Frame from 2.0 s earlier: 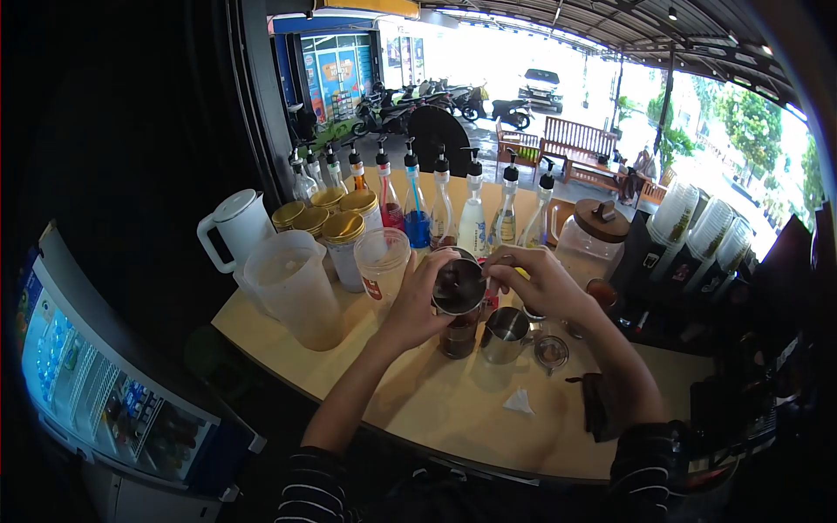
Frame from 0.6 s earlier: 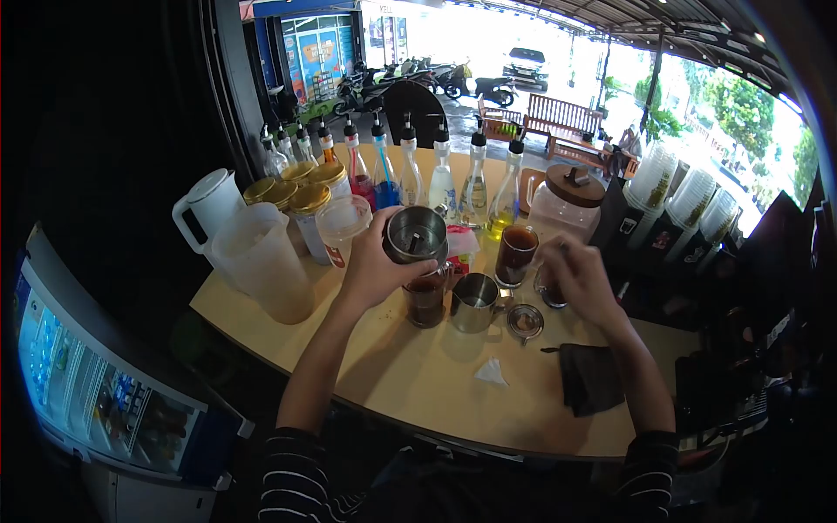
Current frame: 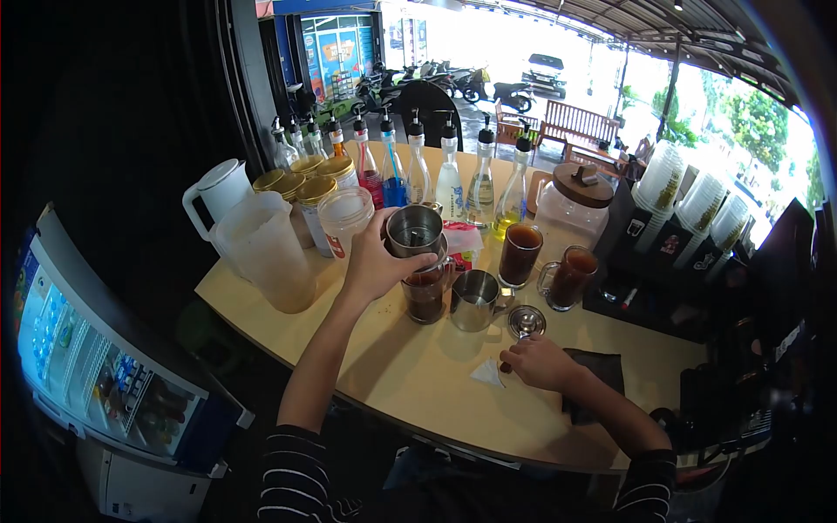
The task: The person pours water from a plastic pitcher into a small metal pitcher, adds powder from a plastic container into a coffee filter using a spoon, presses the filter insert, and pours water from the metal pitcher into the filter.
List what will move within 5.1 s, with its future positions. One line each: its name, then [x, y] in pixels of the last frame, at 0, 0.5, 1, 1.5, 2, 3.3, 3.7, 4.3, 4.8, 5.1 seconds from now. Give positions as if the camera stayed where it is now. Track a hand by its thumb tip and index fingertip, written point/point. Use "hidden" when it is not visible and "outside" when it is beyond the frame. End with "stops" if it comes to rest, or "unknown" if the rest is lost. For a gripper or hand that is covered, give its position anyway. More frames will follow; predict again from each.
small metal pitcher: [475, 299] [475, 299] [488, 289] [482, 214] [458, 203] [447, 188] [455, 185] [445, 190] [451, 203] [460, 205]
left hand: [431, 257]/[406, 215] [434, 266]/[408, 214] [430, 266]/[399, 209] [436, 267]/[405, 212] [440, 268]/[410, 218] [441, 273]/[415, 223] [433, 266]/[409, 218] [432, 267]/[411, 215] [425, 268]/[405, 212] [426, 273]/[403, 213]
right hand: [516, 366]/[508, 362] [507, 297]/[509, 292] [518, 274]/[522, 282] [514, 193]/[523, 197] [476, 183]/[493, 183] [457, 170]/[472, 167] [467, 168]/[482, 166] [456, 174]/[474, 169] [462, 185]/[480, 183] [467, 187]/[484, 182]

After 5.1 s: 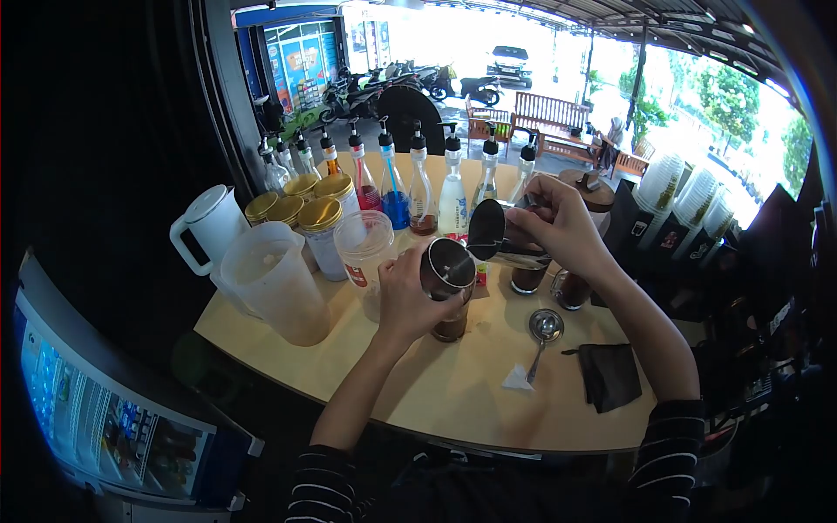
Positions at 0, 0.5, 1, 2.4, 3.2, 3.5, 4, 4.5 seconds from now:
metal coffee filter: [447, 268] [440, 268] [436, 258] [443, 247] [448, 282] [441, 282] stops
small metal pitcher: [507, 235] [498, 225] [526, 276] [511, 320] [506, 318] [507, 318] [504, 320] [498, 327]
clear plastic container with red label: [366, 261] [366, 261] [366, 261] [366, 261] [366, 261] [366, 261] [376, 261] [380, 284]
left hand: [461, 297]/[433, 239] [454, 289]/[430, 247] [456, 281]/[429, 233] [458, 274]/[427, 206] [461, 305]/[438, 240] [425, 312]/[382, 253] [397, 312]/[359, 271] [378, 314]/[348, 271]
right hand: [508, 214]/[521, 207] [508, 206]/[521, 205] [549, 256]/[558, 256] [539, 315]/[544, 321] [535, 316]/[535, 321] [534, 317]/[534, 323] [533, 319]/[544, 310] [376, 288]/[379, 284]

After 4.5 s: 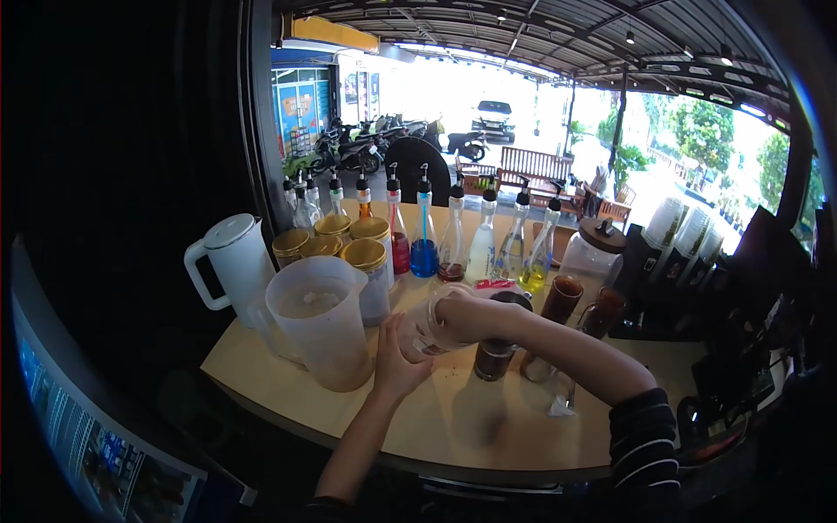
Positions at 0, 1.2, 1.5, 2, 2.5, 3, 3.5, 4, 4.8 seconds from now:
clear plastic container with red label: [433, 326] [430, 315] [433, 316] [432, 314] [431, 308] [434, 315] [429, 303] stops
translucent plastic spoon: hidden hidden hidden [427, 333] [456, 305] [487, 285] [546, 291] [543, 297] [532, 291]
left hand: [431, 355]/[402, 312] [423, 343]/[388, 300] [424, 347]/[390, 303] [424, 349]/[392, 305] [425, 347]/[391, 304] [440, 357]/[408, 311] [453, 351]/[421, 315] stops
right hand: [438, 328]/[438, 324] [422, 335]/[419, 324] [422, 336]/[425, 326] [443, 329]/[432, 321] [469, 310]/[461, 301] [524, 288]/[514, 279] [575, 304]/[569, 291] [574, 309]/[567, 296] [561, 305]/[556, 293]

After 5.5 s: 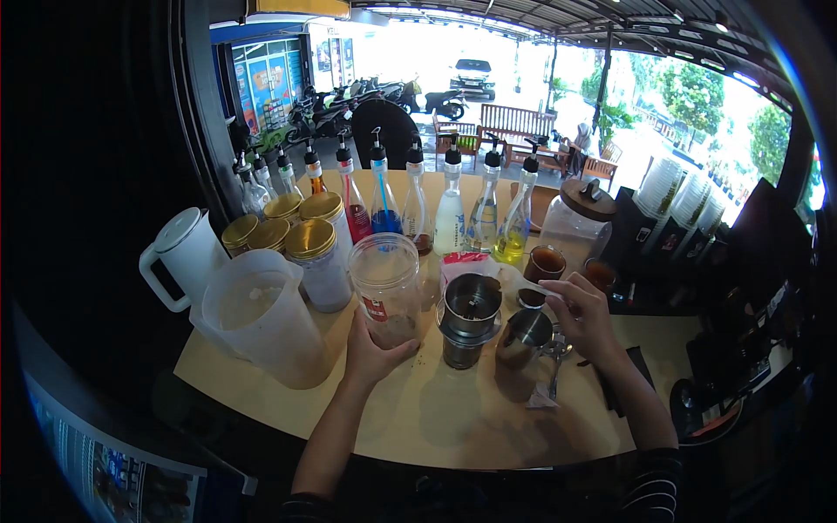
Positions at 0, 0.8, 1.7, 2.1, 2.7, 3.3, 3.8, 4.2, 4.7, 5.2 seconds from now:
small metal pitcher: [523, 339] [523, 339] [523, 339] [523, 339] [522, 337] [520, 340] [518, 337] [543, 292] [526, 263] [517, 265]
translucent plastic spoon: [515, 281] [514, 284] [437, 217] hidden hidden hidden hidden hidden hidden hidden
left hand: [416, 341]/[379, 306] [414, 346]/[378, 299] [415, 344]/[361, 303] [406, 339]/[350, 302] [407, 341]/[362, 310] [493, 334]/[454, 277] [493, 335]/[464, 285] stops
right hand: [551, 299]/[543, 283] [549, 302]/[543, 286] [478, 229]/[473, 218] [404, 254]/[392, 248] [558, 318]/[558, 314] [557, 335]/[557, 344] [553, 329]/[550, 337] [580, 263]/[583, 273] [546, 235]/[555, 231] [527, 233]/[544, 230]

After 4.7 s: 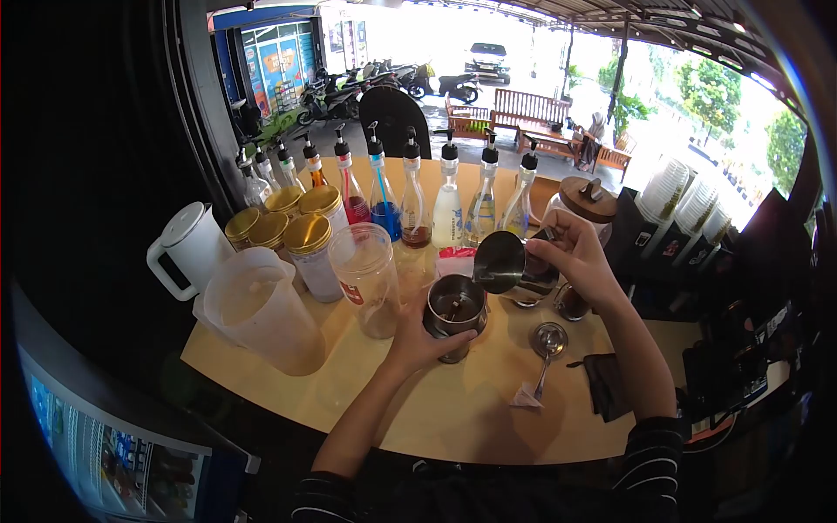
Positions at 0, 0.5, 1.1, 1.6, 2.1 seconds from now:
right hand: [528, 244]/[539, 239] [510, 240]/[528, 238] [503, 238]/[520, 235] [518, 235]/[534, 233] [511, 229]/[530, 227]

